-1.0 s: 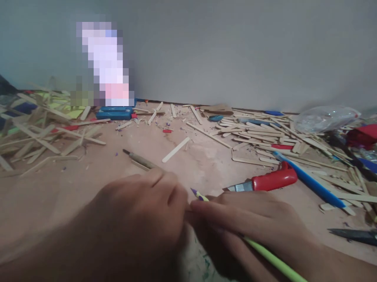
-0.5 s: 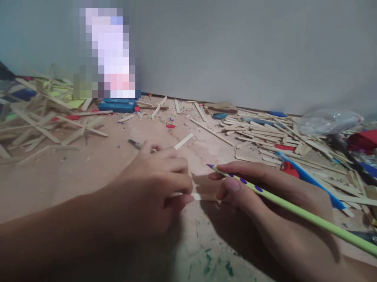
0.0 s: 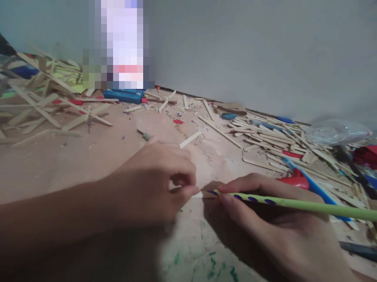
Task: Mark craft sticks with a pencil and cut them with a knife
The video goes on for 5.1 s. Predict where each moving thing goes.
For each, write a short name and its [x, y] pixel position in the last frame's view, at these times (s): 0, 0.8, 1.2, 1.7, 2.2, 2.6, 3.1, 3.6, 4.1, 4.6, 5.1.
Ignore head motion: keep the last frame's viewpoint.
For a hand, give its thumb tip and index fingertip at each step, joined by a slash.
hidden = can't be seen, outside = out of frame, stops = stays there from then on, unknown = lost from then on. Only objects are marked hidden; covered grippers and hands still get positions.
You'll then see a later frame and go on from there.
green pencil with blue spots: [295, 204] [285, 197] [280, 193] [281, 193] [277, 194] [276, 193] [277, 193] [276, 192] [277, 193] [274, 195] [272, 195]
left hand: [193, 185]/[187, 196] [190, 189]/[193, 203] [193, 189]/[193, 207] [192, 189]/[194, 206] [191, 189]/[193, 206] [193, 191]/[196, 206] [192, 190]/[195, 207] [194, 189]/[198, 207] [193, 188]/[198, 205] [194, 190]/[197, 207] [193, 191]/[196, 208]
right hand: [212, 194]/[216, 202] [210, 194]/[224, 205] [207, 197]/[224, 202] [206, 198]/[220, 200] [205, 196]/[218, 200] [207, 192]/[218, 198] [208, 193]/[220, 198] [208, 192]/[220, 196] [211, 198]/[219, 199] [204, 203]/[220, 197] [203, 203]/[220, 199]

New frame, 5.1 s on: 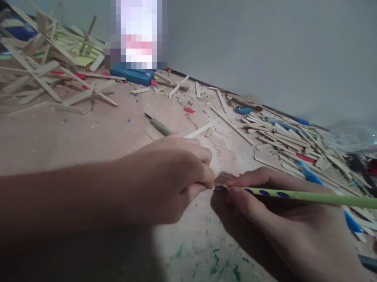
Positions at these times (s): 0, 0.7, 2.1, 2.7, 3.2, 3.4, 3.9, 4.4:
green pencil with blue spots: [302, 197] [307, 193] [310, 193] [315, 189] [318, 189] [322, 188] [309, 189] [309, 191]
right hand: [216, 197]/[231, 194] [222, 186]/[231, 194] [224, 179]/[232, 193] [229, 179]/[237, 194] [226, 180]/[240, 195] [231, 175]/[239, 190] [222, 177]/[231, 192] [223, 177]/[232, 193]

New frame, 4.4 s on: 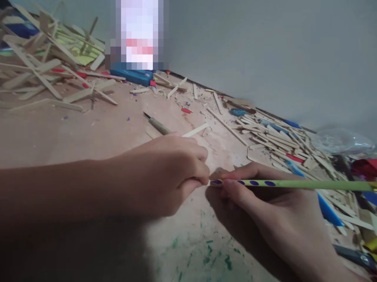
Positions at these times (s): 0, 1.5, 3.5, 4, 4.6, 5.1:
green pencil with blue spots: [290, 184] [295, 183] [296, 181] [297, 182] [355, 192] [309, 192]
wooden craft stick: [210, 183] [213, 183] [212, 184] [212, 185] [252, 178] [248, 214]
left hand: [200, 179]/[199, 195] [195, 177]/[197, 194] [197, 179]/[198, 196] [198, 179]/[198, 195] [217, 149]/[215, 165] [162, 168]/[161, 186]
right hand: [216, 172]/[225, 188] [223, 175]/[232, 190] [222, 174]/[231, 188] [222, 176]/[231, 189] [267, 158]/[258, 177] [236, 176]/[232, 184]

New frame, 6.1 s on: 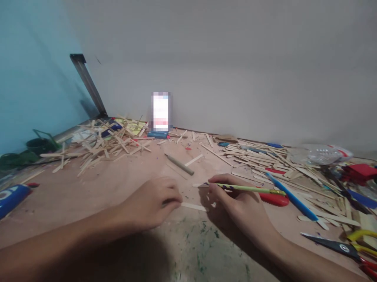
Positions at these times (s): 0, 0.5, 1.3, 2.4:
green pencil with blue spots: [243, 188] [259, 191] [237, 189] [229, 190]
wooden craft stick: [193, 207] [203, 198] [201, 191] [200, 193]
left hand: [179, 200]/[181, 208] [197, 198]/[196, 201] [198, 195]/[191, 204] [199, 196]/[191, 203]
right hand: [211, 183]/[209, 186] [210, 182]/[213, 188] [207, 190]/[212, 197] [204, 198]/[212, 198]

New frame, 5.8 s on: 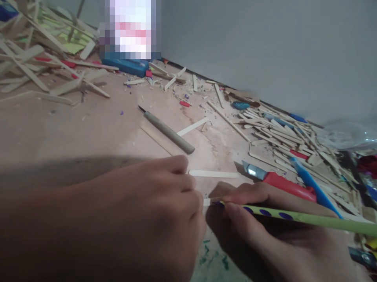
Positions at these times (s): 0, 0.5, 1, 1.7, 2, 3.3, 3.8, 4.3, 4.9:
green pencil with blue spots: [303, 218] [308, 222] [306, 218] [314, 222] [336, 208] [305, 223] [306, 222] stops
left hand: [181, 218]/[167, 239] [183, 229]/[166, 242] [184, 225]/[170, 238] [182, 227]/[171, 237] [178, 227]/[173, 234] [180, 219]/[170, 236] [180, 222]/[166, 240] [181, 223]/[167, 240] [180, 222]/[173, 233]
right hand: [216, 207]/[227, 213] [218, 204]/[230, 218] [218, 200]/[231, 217] [215, 210]/[226, 217] [234, 194]/[238, 203] [215, 208]/[220, 213] [214, 211]/[217, 212] [215, 213]/[220, 214] [220, 207]/[223, 209]

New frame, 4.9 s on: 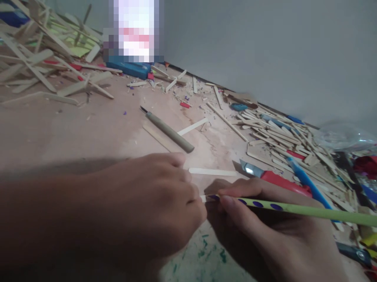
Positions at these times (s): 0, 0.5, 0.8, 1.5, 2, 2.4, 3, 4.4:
green pencil with blue spots: [296, 209] [292, 210] [294, 211] [297, 211] [298, 204] [292, 206] [291, 206] [330, 213]
wooden craft stick: [204, 198] [204, 198] [204, 198] [206, 199] [207, 199] [206, 198] [207, 198] [204, 210]
left hand: [179, 218]/[173, 227] [180, 217]/[166, 232] [181, 220]/[171, 230] [181, 213]/[171, 228] [181, 216]/[169, 233] [181, 217]/[168, 235] [181, 215]/[168, 234] [146, 139]/[139, 143]
right hand: [216, 198]/[220, 203] [213, 197]/[218, 204] [214, 201]/[221, 204] [219, 200]/[233, 207] [221, 194]/[235, 205] [218, 195]/[231, 204] [218, 196]/[231, 204] [247, 187]/[233, 193]

